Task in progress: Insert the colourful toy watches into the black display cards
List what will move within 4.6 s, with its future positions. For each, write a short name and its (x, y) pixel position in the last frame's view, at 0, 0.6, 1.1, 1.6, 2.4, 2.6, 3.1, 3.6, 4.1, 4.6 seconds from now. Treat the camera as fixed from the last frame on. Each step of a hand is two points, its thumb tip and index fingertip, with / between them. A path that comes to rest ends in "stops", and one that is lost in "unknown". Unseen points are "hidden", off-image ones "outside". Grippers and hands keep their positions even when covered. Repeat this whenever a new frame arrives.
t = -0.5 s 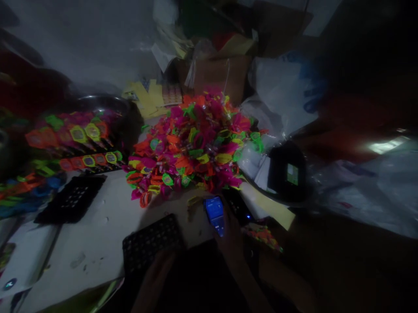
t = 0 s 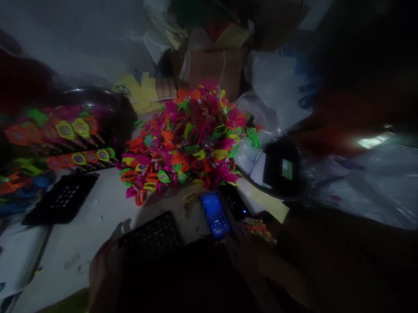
black display card: (149, 240) (149, 239) (145, 244) (149, 238) (149, 238) (149, 238) (149, 238) (146, 240) (142, 245) (163, 240)
pink toy watch: hidden hidden hidden hidden (145, 201) (133, 214) (117, 241) (121, 248) (159, 230) (134, 231)
left hand: (122, 250)/(119, 237) (132, 250)/(128, 236) (177, 218)/(173, 211) (163, 196)/(162, 188) (154, 199)/(147, 196) (142, 216)/(130, 210) (132, 238)/(117, 235) (125, 247)/(120, 236) (138, 273)/(131, 251) (162, 271)/(153, 253)
right hand: (229, 242)/(222, 231) (227, 241)/(223, 229) (229, 242)/(223, 235) (218, 239)/(214, 225) (220, 231)/(220, 217) (217, 236)/(213, 224) (216, 228)/(217, 213) (199, 239)/(199, 224) (141, 248)/(141, 246) (122, 249)/(128, 248)

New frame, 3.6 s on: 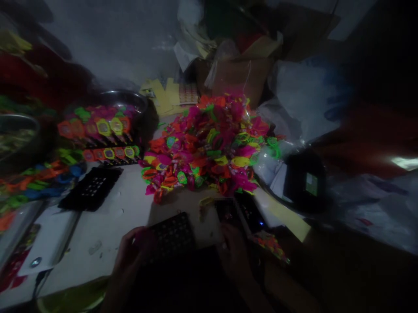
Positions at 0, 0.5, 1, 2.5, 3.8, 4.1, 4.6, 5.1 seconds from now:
black display card: (166, 237) (160, 241) (176, 239) (175, 232) stops
pink toy watch: (144, 241) (177, 228) (153, 226) (139, 230) stops
left hand: (147, 241)/(142, 229) (154, 268)/(149, 246) (174, 271)/(168, 250) (159, 272)/(169, 249) (162, 269)/(168, 248) stops
right hand: (215, 244)/(216, 228) (160, 244)/(158, 242) (142, 243)/(146, 242) (233, 209)/(229, 204) (236, 246)/(229, 233) (237, 245)/(227, 234) stops

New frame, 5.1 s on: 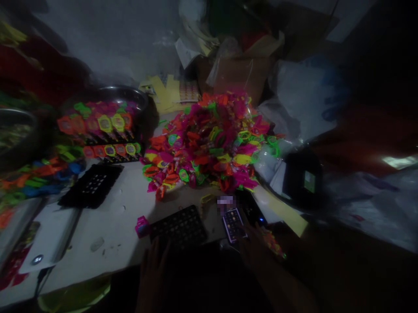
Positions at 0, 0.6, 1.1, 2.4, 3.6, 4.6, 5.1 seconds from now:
pink toy watch: (142, 227) (142, 227) (141, 223) hidden (156, 211) stops
yellow toy watch: hidden hidden hidden hidden (180, 206) (166, 202) (166, 201)
left hand: (164, 264)/(172, 244) (165, 264)/(168, 244) (149, 227)/(144, 221) unknown
right hand: (239, 242)/(230, 232) (233, 232)/(234, 215) (229, 215)/(231, 200) (225, 217)/(224, 207) (175, 215)/(174, 211) (168, 218)/(162, 213) (223, 216)/(223, 203)

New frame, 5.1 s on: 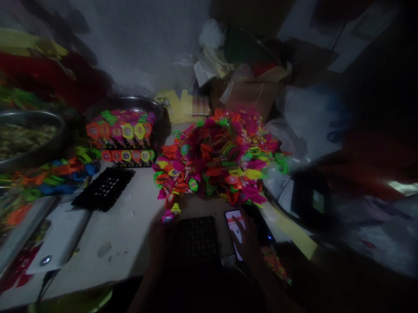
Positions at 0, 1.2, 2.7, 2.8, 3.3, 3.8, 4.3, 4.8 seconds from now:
black display card: (192, 239) (185, 243) (185, 248) (186, 247) (188, 246) (187, 247) (188, 247) (184, 246)
pink toy watch: (168, 217) (166, 221) (160, 230) stops
yellow toy watch: (176, 209) (174, 212) (170, 220) (168, 219) stops
pink toy watch: hidden hidden (188, 225) (184, 228) (179, 227) (174, 224) stops
left hand: (174, 223)/(173, 218) (173, 225)/(172, 218) (171, 237)/(170, 228) (171, 238)/(170, 228) (168, 240)/(168, 230) (169, 238)/(173, 230) (171, 235)/(173, 230) (169, 235)/(168, 225)
right hand: (232, 229)/(232, 216) (195, 211)/(193, 209) (178, 238)/(177, 236) (179, 241)/(177, 239) (177, 240)/(174, 234) (176, 239)/(170, 234) (178, 240)/(170, 234) (186, 208)/(184, 198)

